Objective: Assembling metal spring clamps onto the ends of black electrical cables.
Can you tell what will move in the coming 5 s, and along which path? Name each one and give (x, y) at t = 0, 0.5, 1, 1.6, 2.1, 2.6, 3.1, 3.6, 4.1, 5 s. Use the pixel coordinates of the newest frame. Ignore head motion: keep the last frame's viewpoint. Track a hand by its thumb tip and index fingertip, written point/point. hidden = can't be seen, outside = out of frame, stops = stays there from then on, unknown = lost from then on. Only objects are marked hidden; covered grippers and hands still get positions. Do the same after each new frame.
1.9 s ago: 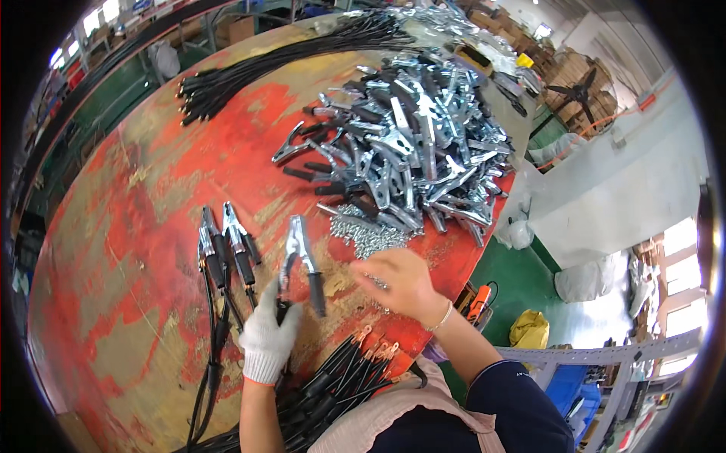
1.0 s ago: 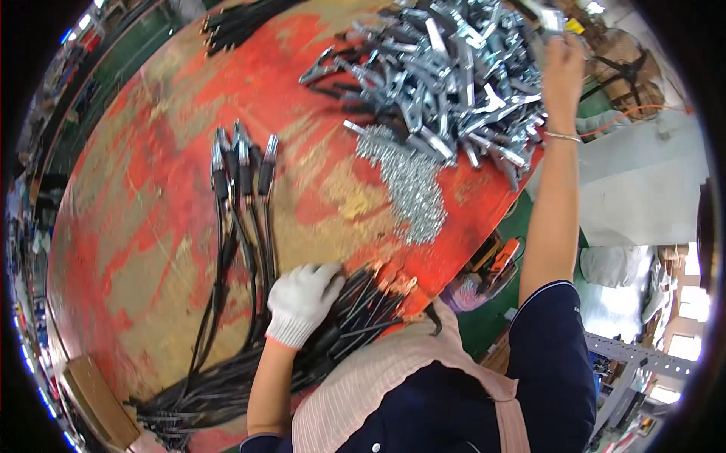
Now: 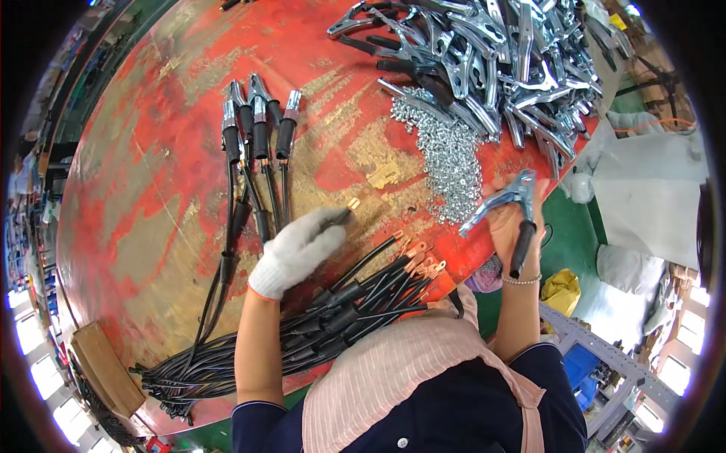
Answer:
metal spring clamp with black grip: (513, 210) (446, 204) (442, 218) (437, 209) (378, 178) (431, 208) (445, 213) (357, 176) (391, 176) (394, 179)
black cable with copper lug: (270, 272) (296, 274) (303, 284) (311, 282) (307, 273) (302, 288) stops
left hand: (343, 231)/(345, 217) (375, 227)/(375, 221) (386, 232)/(377, 238) (390, 220)/(387, 209) (362, 202)/(373, 199) (381, 231)/(382, 215) (385, 233)/(386, 196) (351, 200)/(361, 186) (366, 211)/(373, 197) (367, 211)/(371, 189)
right hand: (547, 187)/(510, 179) (490, 184)/(473, 167) (476, 208)/(460, 181) (454, 162)/(452, 144) (422, 151)/(431, 149) (407, 205)/(405, 190) (423, 203)/(408, 206) (420, 150)/(425, 145) (378, 199)/(374, 187) (370, 202)/(366, 189)

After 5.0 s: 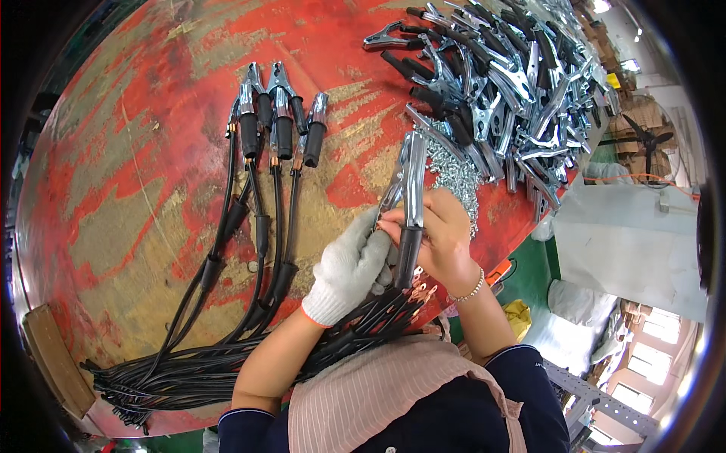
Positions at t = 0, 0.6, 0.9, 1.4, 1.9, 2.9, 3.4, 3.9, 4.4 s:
metal spring clamp with black grip: (410, 206) (408, 206) (409, 206) (408, 205) (403, 210) (296, 126) (319, 126) stops
black cable with copper lug: (312, 306) (311, 308) (312, 306) (311, 308) (309, 310) (244, 271) (281, 284) stops
metal spring clamp with black grip: hidden hidden hidden hidden hidden (536, 75) (568, 70) (589, 121) (553, 207)
black cable with copper lug: hidden hidden hidden hidden hidden hidden (303, 322) (284, 319) (285, 295)
left hand: (381, 235)/(382, 212) (381, 235)/(383, 213) (382, 234)/(384, 214) (380, 235)/(382, 211) (377, 238)/(380, 214) (287, 187)/(272, 167) (351, 288)/(343, 280) (341, 295)/(332, 282) (340, 267)/(333, 253)
right hand: (388, 226)/(391, 215) (390, 227)/(393, 214) (387, 226)/(392, 214) (396, 239)/(395, 221) (397, 247)/(397, 231) (540, 90)/(549, 76) (573, 95)/(575, 89) (604, 128)/(598, 125) (560, 221)/(543, 201)

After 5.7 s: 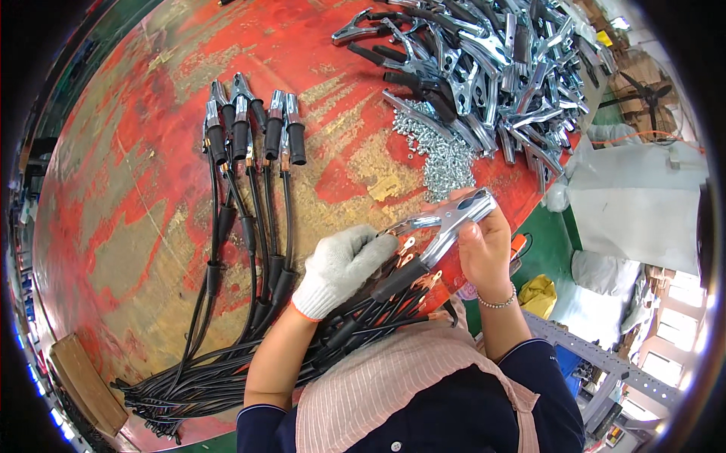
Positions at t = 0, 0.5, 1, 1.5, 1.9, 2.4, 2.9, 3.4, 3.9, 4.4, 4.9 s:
metal spring clamp with black grip: (440, 236) (437, 238) (370, 179) (425, 220) (432, 227) (437, 228) (352, 189) (365, 188) (385, 185) (377, 191) (346, 179)
left hand: (387, 242)/(383, 256) (386, 243)/(384, 242) (359, 211)/(369, 208) (383, 238)/(384, 227) (385, 243)/(387, 234) (390, 246)/(390, 230) (347, 219)/(350, 197) (352, 218)/(353, 197) (362, 220)/(358, 194) (360, 219)/(356, 197) (337, 201)/(343, 188)
right hand: (461, 226)/(452, 196) (465, 234)/(450, 199) (414, 156)/(422, 151) (416, 207)/(406, 193) (409, 219)/(404, 208) (419, 217)/(411, 208) (417, 164)/(422, 157) (391, 195)/(392, 182) (363, 209)/(364, 199) (363, 212)/(372, 197) (354, 204)/(358, 183)

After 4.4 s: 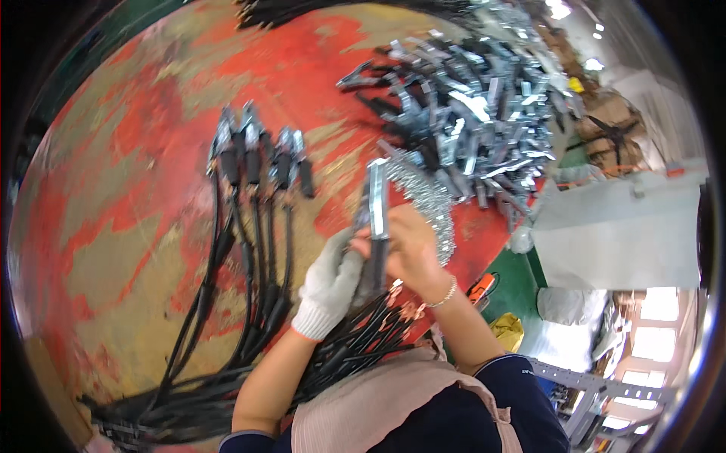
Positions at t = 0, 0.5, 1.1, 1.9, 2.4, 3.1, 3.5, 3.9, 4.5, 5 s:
metal spring clamp with black grip: (375, 226) (347, 217) (356, 219) (358, 217) (370, 216) (356, 214) (313, 178) (327, 178) stops
black cable with copper lug: (302, 323) hidden hidden (309, 320) (309, 323) (309, 320) (263, 298) (282, 308) (303, 307) (303, 307)
metal spring clamp with black grip: hidden hidden hidden hidden hidden hidden hidden (505, 142) (561, 127) (456, 244)
black cable with copper lug: hidden hidden hidden hidden hidden hidden hidden hidden (297, 325) (305, 308)
left hand: (358, 251)/(352, 232) (334, 235)/(339, 224) (342, 237)/(348, 228) (346, 241)/(349, 224) (349, 244)/(349, 223) (339, 241)/(332, 219) (301, 224)/(280, 205) (316, 242)/(308, 226) (359, 280)/(349, 270) (371, 266)/(368, 273)
right hand: (362, 245)/(372, 232) (353, 238)/(359, 219) (353, 238)/(361, 220) (350, 234)/(355, 219) (370, 251)/(370, 237) (382, 244)/(386, 235) (509, 169)/(522, 154) (506, 150)/(507, 146) (560, 153)/(555, 145) (481, 264)/(469, 243)

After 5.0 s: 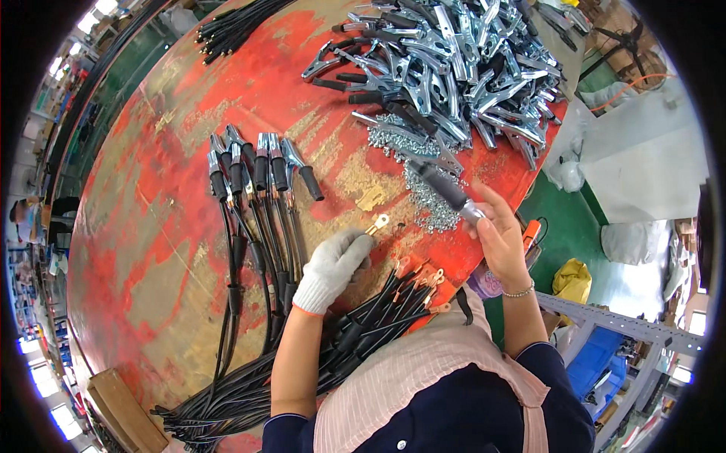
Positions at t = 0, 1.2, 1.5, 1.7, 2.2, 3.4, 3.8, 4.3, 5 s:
metal spring clamp with black grip: (456, 198) (431, 249) (423, 239) (376, 218) (407, 229) (393, 225) (364, 215) (386, 213) (391, 211)
black cable with copper lug: (312, 292) (320, 320) (318, 306) (312, 305) (308, 306) stops
left hand: (367, 241)/(371, 247) (385, 265)/(380, 266) (381, 252)/(380, 244) (363, 238)/(372, 235) (375, 247)/(380, 241) (363, 245)/(366, 226) (355, 237)/(360, 221) (365, 240)/(366, 223) (365, 240)/(366, 221)
right hand: (487, 214)/(473, 193) (450, 233)/(441, 207) (441, 190)/(429, 179) (407, 167)/(410, 160) (398, 205)/(393, 193) (431, 205)/(429, 185) (419, 207)/(422, 202) (391, 228)/(391, 217) (370, 231)/(367, 222)

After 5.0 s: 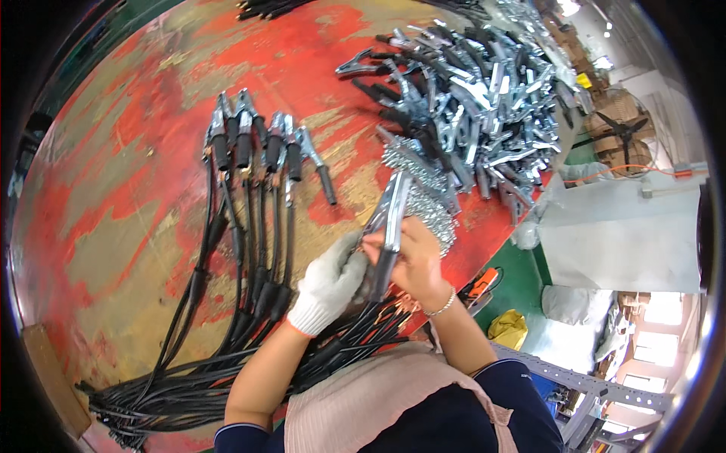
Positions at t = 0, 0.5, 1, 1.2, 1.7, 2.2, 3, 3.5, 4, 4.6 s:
metal spring clamp with black grip: (389, 232) (387, 233) (388, 231) (389, 232) (390, 232) (341, 188) (310, 162) stops
black cable with copper lug: (297, 317) (296, 319) (296, 318) (295, 319) (296, 319) (279, 295) (287, 289) stops
metal spring clamp with black grip: (433, 181) (433, 181) (433, 181) (433, 181) (433, 181) (435, 185) (477, 216) (474, 212) (430, 243) (431, 258)
black cable with copper lug: hidden hidden hidden hidden hidden hidden (298, 338) (297, 317) (294, 307) (300, 319)
left hand: (359, 255)/(360, 236) (359, 256)/(359, 237) (359, 256)/(360, 236) (360, 257)/(360, 239) (357, 255)/(358, 235) (318, 232)/(304, 197) (340, 305)/(341, 288) (346, 285)/(338, 269) (362, 261)/(356, 256) (375, 270)/(365, 274)
right hand: (367, 248)/(370, 239) (366, 247)/(370, 237) (365, 253)/(369, 238) (370, 258)/(372, 243) (373, 260)/(374, 243) (438, 206)/(442, 185) (483, 222)/(467, 207) (493, 243)/(479, 211) (456, 233)/(448, 221) (451, 256)/(438, 231)

